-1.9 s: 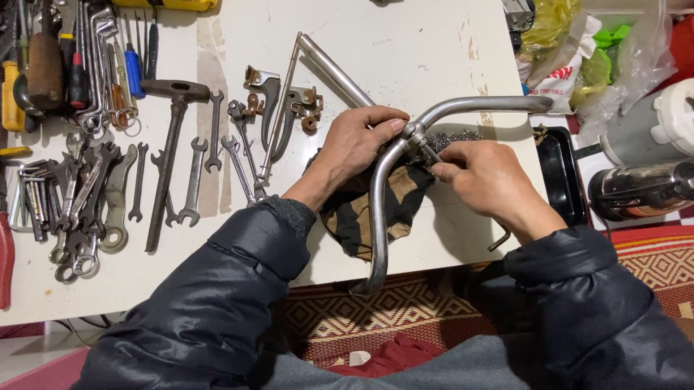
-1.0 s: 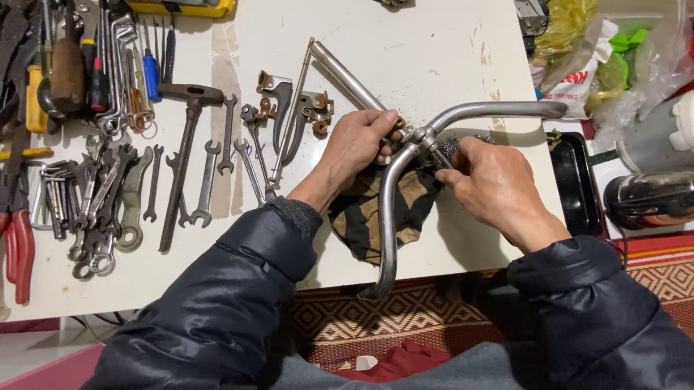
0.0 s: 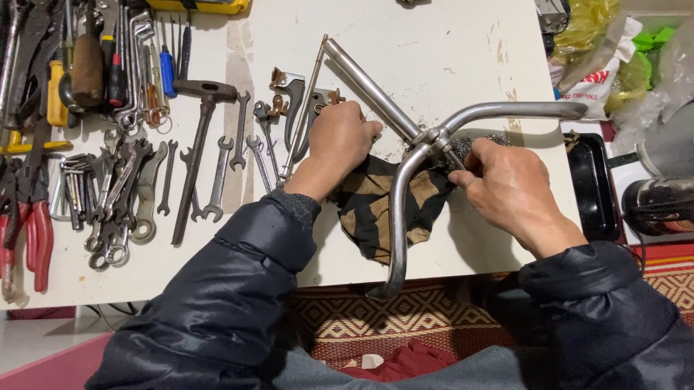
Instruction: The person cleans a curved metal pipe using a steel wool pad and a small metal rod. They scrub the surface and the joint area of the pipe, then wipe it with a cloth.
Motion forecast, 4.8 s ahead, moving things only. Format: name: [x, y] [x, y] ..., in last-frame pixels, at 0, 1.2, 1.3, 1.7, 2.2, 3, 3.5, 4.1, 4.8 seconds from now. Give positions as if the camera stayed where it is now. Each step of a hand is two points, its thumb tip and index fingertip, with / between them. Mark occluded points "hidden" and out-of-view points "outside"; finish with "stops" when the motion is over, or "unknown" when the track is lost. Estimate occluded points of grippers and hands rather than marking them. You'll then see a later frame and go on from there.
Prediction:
curved metal handlebar pipe with stem: [432, 140] [435, 138] [436, 137] [438, 138] [436, 139] [434, 138] [433, 137] [410, 140] [421, 142]
L-shaped metal hex key: [455, 163] [464, 167] [469, 169] [470, 151] [468, 150] [473, 151] [472, 154] [369, 121] [437, 91]
short silver bolt: [447, 153] [449, 151] [449, 151] [451, 149] [450, 151] [448, 155] [448, 152] [373, 124] [373, 120]
left hand: [381, 132]/[360, 137] [433, 161]/[425, 135] [432, 162]/[425, 135] [434, 161]/[427, 133] [434, 161]/[426, 133] [434, 162]/[424, 133] [433, 162]/[414, 136] [414, 164]/[407, 162] [426, 159]/[413, 160]
right hand: [459, 175]/[470, 172] [466, 180]/[472, 175] [468, 177]/[475, 171] [447, 157]/[457, 156] [444, 152]/[455, 156] [452, 167]/[464, 167] [441, 162]/[458, 159] [385, 125]/[384, 117] [431, 101]/[447, 110]

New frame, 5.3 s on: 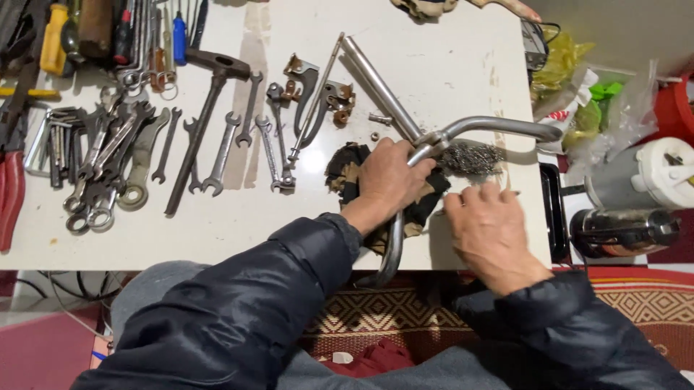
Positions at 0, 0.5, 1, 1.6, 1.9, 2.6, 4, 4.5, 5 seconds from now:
curved metal handlebar pipe with stem: [432, 143] [431, 142] [436, 140] [480, 148] [482, 148] [602, 22] [531, 19] [484, 78] [477, 82]
steel wool pad: [471, 158] [471, 158] [464, 153] hidden hidden [549, 122] [526, 120] [530, 82] [539, 75]
left hand: [434, 166]/[414, 162] [435, 172]/[417, 170] [437, 159]/[426, 164] [484, 178]/[464, 178] [488, 169]/[469, 184] [627, 55]/[556, 99] [544, 51]/[537, 38] [490, 101]/[460, 102] [481, 107]/[454, 98]
right hand: [463, 211]/[460, 206] [469, 195]/[479, 189] [462, 167]/[482, 148] [465, 179]/[480, 180] [475, 177]/[481, 180] [565, 131]/[572, 96] [555, 106]/[542, 89] [561, 73]/[557, 51] [570, 65]/[564, 48]

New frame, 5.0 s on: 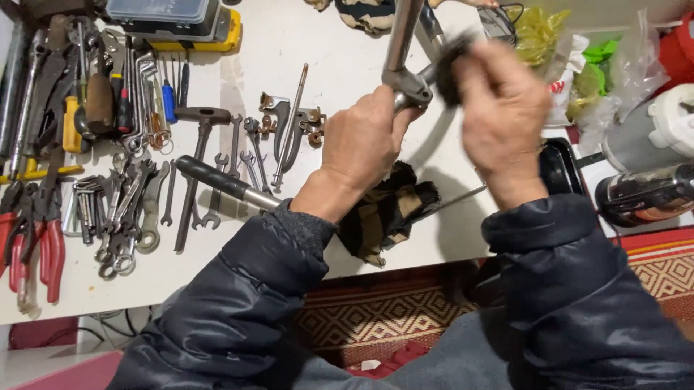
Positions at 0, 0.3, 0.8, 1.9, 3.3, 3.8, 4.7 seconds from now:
curved metal handlebar pipe with stem: [408, 88] [406, 94] [393, 82] [393, 84] [389, 68] [394, 74] [396, 65]
steel wool pad: [453, 71] [462, 58] [462, 106] [498, 37] [456, 76] [412, 76] [454, 95]
left hand: [416, 108]/[393, 106] [416, 115]/[392, 111] [399, 104]/[381, 105] [401, 108]/[375, 106] [398, 90]/[385, 84] [400, 94]/[392, 87] [403, 88]/[401, 88]
right hand: [464, 61]/[456, 47] [471, 49]/[472, 31] [467, 93]/[463, 90] [472, 64]/[507, 30] [454, 88]/[461, 79] [439, 91]/[423, 58] [475, 86]/[472, 46]

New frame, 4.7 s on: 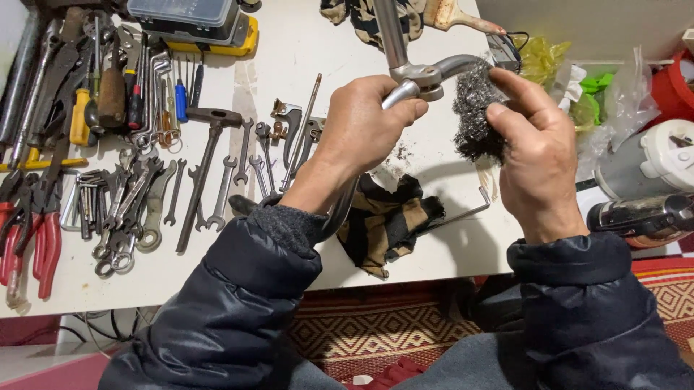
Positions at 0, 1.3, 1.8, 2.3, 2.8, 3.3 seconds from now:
curved metal handlebar pipe with stem: [418, 81] [408, 64] [399, 36] [395, 52] [407, 53] [410, 78]
steel wool pad: [477, 114] hidden [425, 171] stops
left hand: [424, 104]/[420, 103] [411, 82]/[409, 106] [391, 48]/[405, 96] [354, 93]/[312, 66] [375, 103]/[333, 86] [380, 117]/[346, 115]
right hand: [495, 107]/[493, 69] [409, 172]/[388, 176] [407, 191]/[410, 189] [435, 204]/[442, 209] [459, 208]/[459, 198] [471, 208]/[472, 173]

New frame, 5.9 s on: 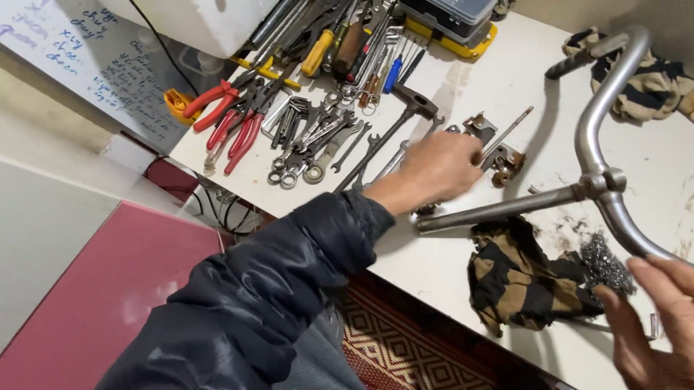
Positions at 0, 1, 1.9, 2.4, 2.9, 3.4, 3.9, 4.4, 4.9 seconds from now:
curved metal handlebar pipe with stem: [601, 183] [601, 183] [601, 183] [601, 183] [601, 183] [601, 183] [602, 187] [580, 185] [594, 189]
small amber-handled screwdriver: [369, 85] [369, 85] [375, 80] [357, 102] [560, 213] [572, 235] [652, 252] [678, 248] [675, 247]
left hand: [476, 167]/[475, 170] [356, 97]/[355, 96] [374, 94]/[358, 105] [356, 107]/[328, 115] [546, 224]/[509, 230] [574, 248]/[529, 248] [571, 247]/[548, 213] [535, 213]/[536, 209] [551, 222]/[552, 214]
right hand: [602, 291]/[636, 258] [573, 278]/[590, 257] [574, 283]/[586, 267] [546, 291]/[565, 277] [549, 267]/[576, 241] [585, 257]/[614, 222] [639, 270]/[685, 266] [675, 265]/outside [672, 266]/[679, 249]

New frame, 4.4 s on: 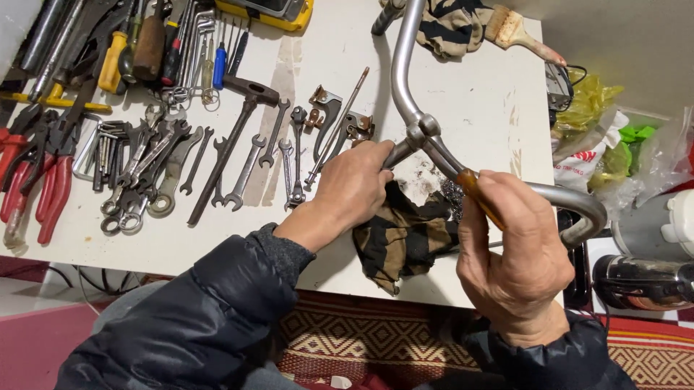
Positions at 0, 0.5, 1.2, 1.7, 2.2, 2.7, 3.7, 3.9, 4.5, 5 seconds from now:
curved metal handlebar pipe with stem: [422, 130] [434, 130] [437, 130] [438, 133] [442, 132] [439, 133] [431, 134] [430, 134] [429, 133] [436, 134]
small amber-handled screwdriver: [466, 179] [474, 174] [479, 182] [478, 170] [476, 173] [469, 169] [490, 173] [488, 178] [498, 182] [491, 178]
left hand: [388, 171]/[388, 166] [404, 174]/[403, 166] [404, 174]/[401, 167] [404, 173]/[401, 165] [404, 175]/[403, 170] [403, 173]/[401, 171] [406, 175]/[408, 160] [405, 176]/[409, 160] [405, 176]/[410, 162] [407, 176]/[407, 170]
right hand: [473, 193]/[485, 181] [479, 190]/[477, 175] [485, 191]/[479, 177] [487, 180]/[479, 166] [483, 179]/[478, 168] [470, 182]/[468, 172] [499, 187]/[495, 176] [497, 193]/[493, 184] [510, 194]/[502, 172] [498, 194]/[495, 175]

